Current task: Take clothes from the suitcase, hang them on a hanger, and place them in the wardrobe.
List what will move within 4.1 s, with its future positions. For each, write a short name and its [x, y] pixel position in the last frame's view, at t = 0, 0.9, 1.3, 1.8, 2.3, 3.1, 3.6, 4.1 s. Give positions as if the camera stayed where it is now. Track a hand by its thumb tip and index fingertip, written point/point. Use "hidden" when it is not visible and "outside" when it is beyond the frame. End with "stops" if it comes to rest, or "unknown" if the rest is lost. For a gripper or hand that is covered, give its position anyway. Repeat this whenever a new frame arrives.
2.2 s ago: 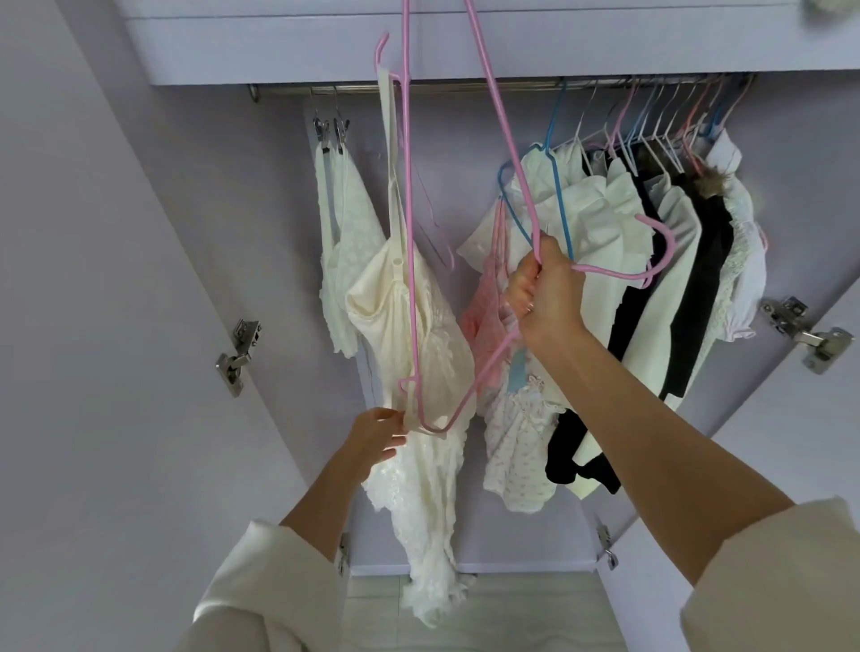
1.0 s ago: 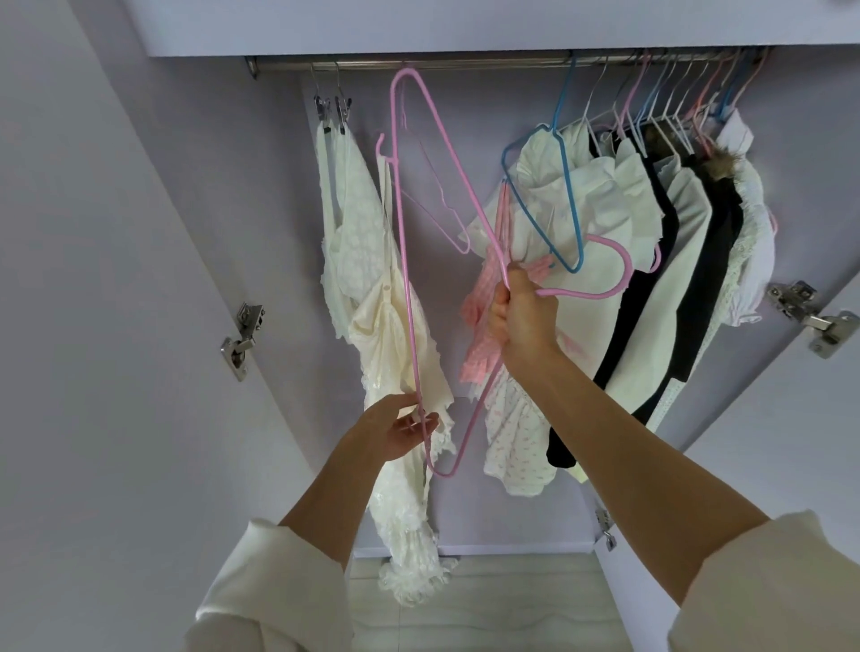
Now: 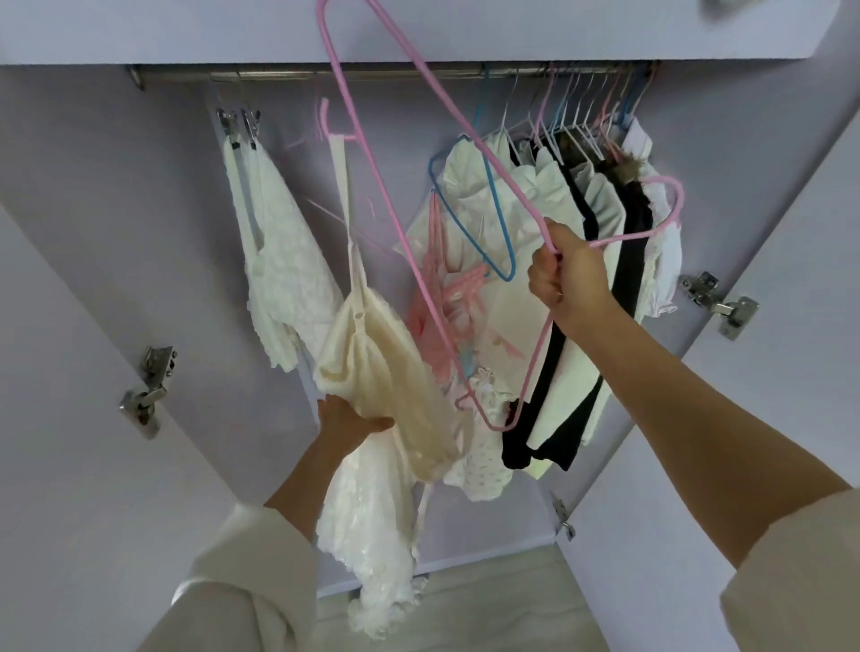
cream strappy dress: [376, 437] [377, 429] [391, 377] [388, 347] [380, 397] [390, 380] [396, 385] [402, 407]
thick pink plastic hanger: [470, 242] [480, 264] [511, 226] [504, 233] [434, 283] [430, 316] [437, 328] [455, 341]
left hand: [402, 419]/[345, 384] [377, 396]/[359, 421] [361, 309]/[360, 311] [374, 323]/[368, 311] [378, 374]/[366, 411] [395, 417]/[405, 420] [386, 421]/[391, 423] [387, 376]/[380, 373]
right hand: [540, 228]/[560, 255] [545, 262]/[557, 287] [560, 247]/[572, 278] [556, 254]/[564, 273] [482, 284]/[487, 305] [464, 313]/[463, 330] [469, 316]/[470, 331] [478, 316]/[479, 340]

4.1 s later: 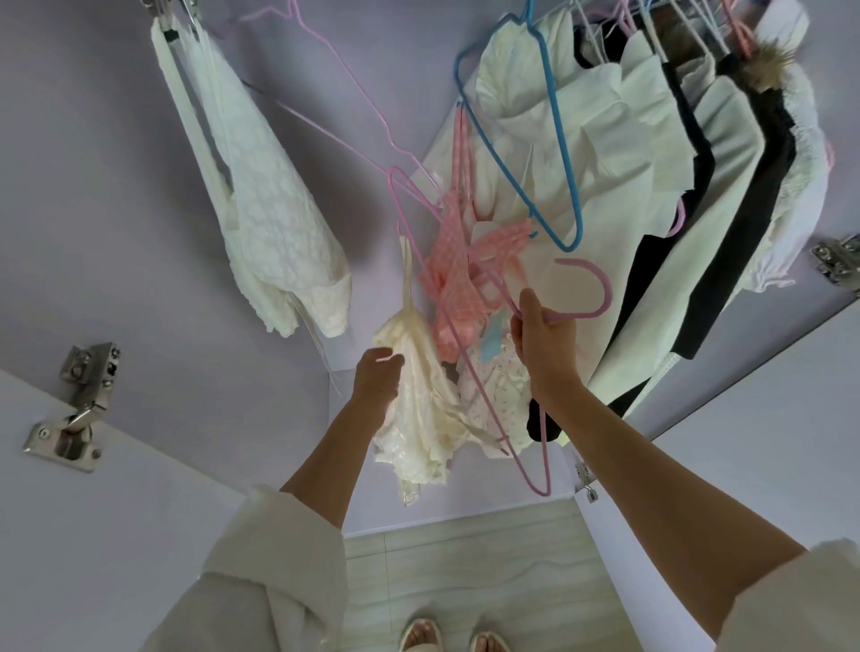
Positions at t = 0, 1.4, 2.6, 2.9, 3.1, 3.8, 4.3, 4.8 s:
cream strappy dress: [419, 403] [464, 453] [462, 453] [440, 439] [439, 415] [444, 339] [468, 350] [455, 431]
thick pink plastic hanger: [490, 329] [548, 397] [488, 327] [463, 256] [465, 145] [514, 134] [537, 98] [587, 120]
left hand: [401, 357]/[393, 350] [438, 298]/[463, 306] [405, 297]/[397, 283] [341, 221]/[325, 197] [314, 154]/[284, 91] outside [343, 26]/outside [355, 274]/[329, 173]
right hand: [523, 294]/[525, 332] [504, 361]/[529, 383] [512, 323]/[500, 334] [507, 236]/[490, 254] [521, 170]/[508, 195] [534, 125]/[521, 139] [564, 140]/[574, 148] [520, 282]/[511, 243]

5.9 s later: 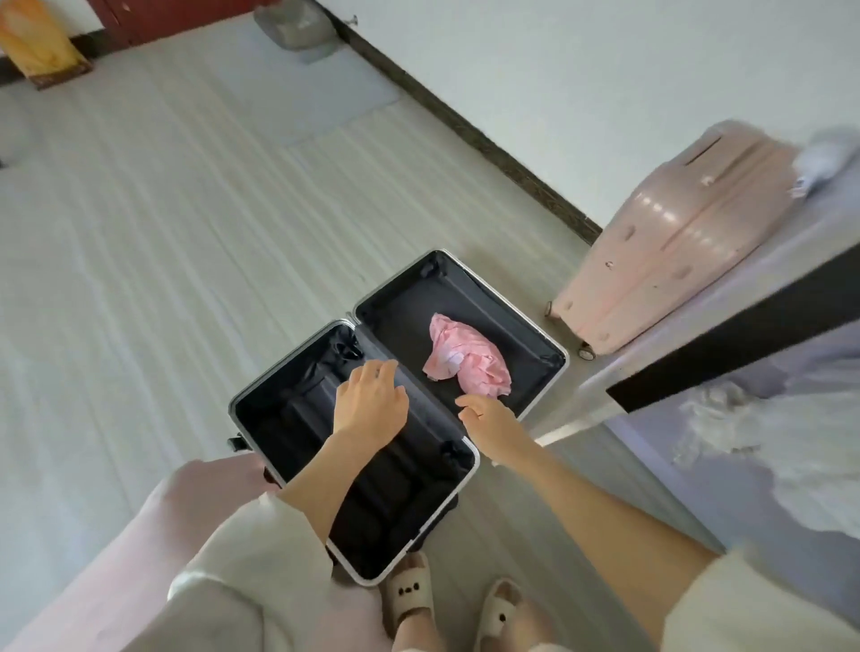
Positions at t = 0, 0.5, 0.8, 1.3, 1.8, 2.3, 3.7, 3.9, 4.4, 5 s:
pink checked top: [468, 355] [468, 355] [464, 357] [455, 372] [456, 353] [609, 528] outside outside outside outside
left hand: [400, 382]/[393, 355] [413, 383]/[407, 367] [424, 382]/[417, 367] [415, 390]/[410, 372] [419, 368]/[423, 308] [585, 474]/[581, 471] outside outside outside outside
right hand: [467, 408]/[456, 399] [474, 400]/[478, 395] [471, 392]/[484, 371] [472, 385]/[470, 381] [489, 330]/[484, 332] [725, 437]/[764, 457] outside outside outside outside

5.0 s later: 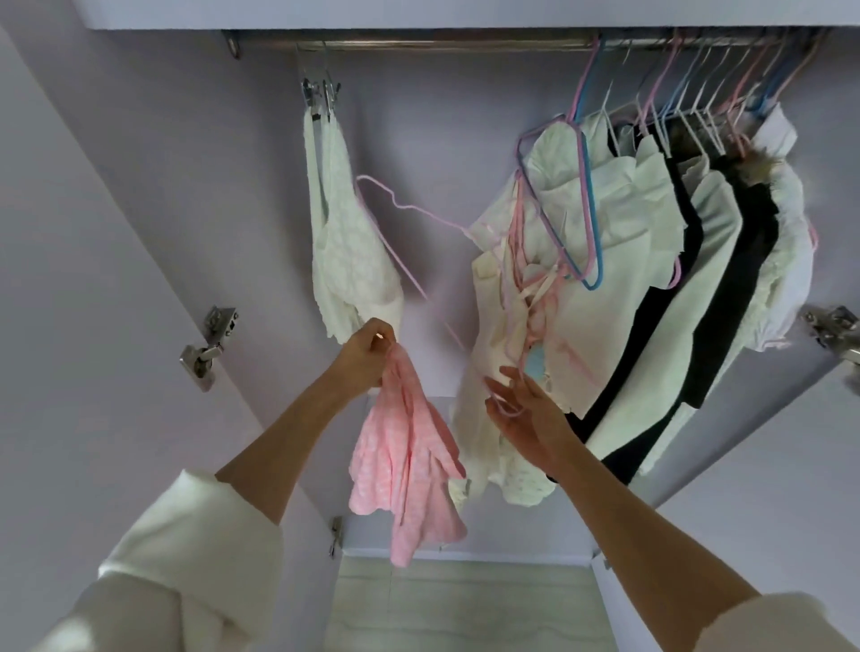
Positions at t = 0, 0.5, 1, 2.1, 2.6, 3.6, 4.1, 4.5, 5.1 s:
thin light pink hanger: [443, 276] [442, 321] [449, 323] [413, 341] [421, 347] [466, 357] [441, 348] [433, 337] [464, 305]
pink checked top: [406, 457] [448, 465] [403, 461] [351, 466] [384, 447] [432, 449] [424, 447] [426, 437] [492, 396]
left hand: [380, 342]/[395, 345] [423, 339]/[423, 352] [412, 342]/[414, 367] [350, 356]/[351, 364] [327, 301]/[333, 306] [349, 383]/[339, 338] [344, 359]/[346, 371] [338, 347]/[340, 360] [387, 314]/[373, 283]
right hand: [512, 381]/[500, 374] [512, 460]/[504, 461] [475, 390]/[468, 377] [472, 365]/[459, 367] [489, 362]/[479, 373] [477, 336]/[480, 354] [519, 360]/[514, 368] [556, 388]/[550, 380] [549, 323]/[551, 344]

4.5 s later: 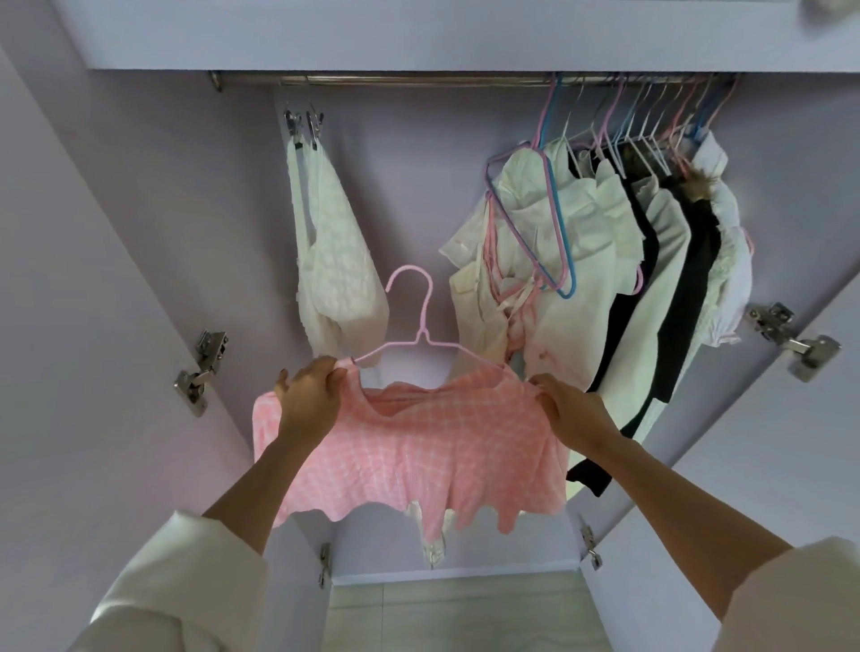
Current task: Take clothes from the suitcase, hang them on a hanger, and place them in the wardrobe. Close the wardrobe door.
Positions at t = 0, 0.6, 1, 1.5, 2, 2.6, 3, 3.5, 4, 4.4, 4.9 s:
thin light pink hanger: [423, 350] [452, 317] [481, 196] [507, 145] [523, 162] [529, 149] [529, 149] [529, 149] [529, 149] hidden hidden
pink checked top: [423, 446] [487, 402] [484, 312] [497, 272] [518, 285] [515, 274] stops
left hand: [331, 365]/[332, 378] [378, 330]/[363, 301] [389, 218]/[379, 162] [426, 148]/[430, 50] [424, 147]/[427, 46] [516, 239]/[515, 160] outside unknown
right hand: [541, 391]/[534, 384] [532, 330]/[534, 349] [554, 224]/[549, 243] [565, 199]/[565, 210] [565, 226]/[567, 231] [649, 299]/[633, 274] outside unknown

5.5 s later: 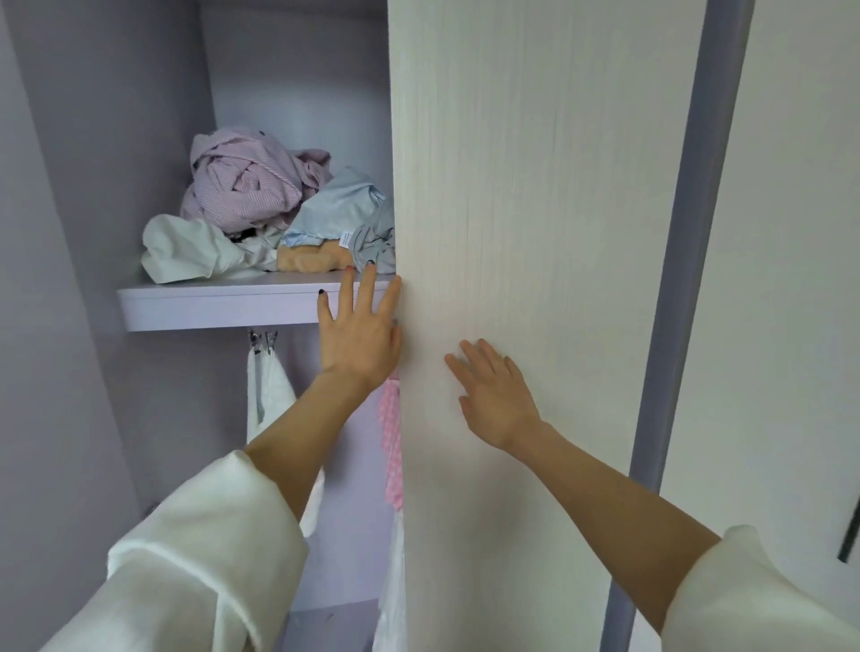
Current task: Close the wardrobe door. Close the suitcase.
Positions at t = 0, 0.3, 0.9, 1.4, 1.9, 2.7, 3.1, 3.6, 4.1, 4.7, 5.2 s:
white wardrobe door with black handle: [54, 376] [54, 376] outside outside [108, 479] [240, 359] [249, 346] [249, 372] [413, 633] stops
left hand: [395, 319]/[393, 273] [249, 466]/[253, 402] outside outside [261, 502]/[186, 393] [341, 379]/[330, 332] [354, 382]/[336, 326] [356, 389]/[337, 328] [209, 576]/[186, 526] outside outside
right hand: [461, 389]/[449, 347] [360, 529]/[348, 493] outside outside [281, 600]/[295, 538] [402, 439]/[399, 433] [407, 411]/[407, 419] [399, 409]/[421, 402] [301, 568]/[297, 538] outside outside

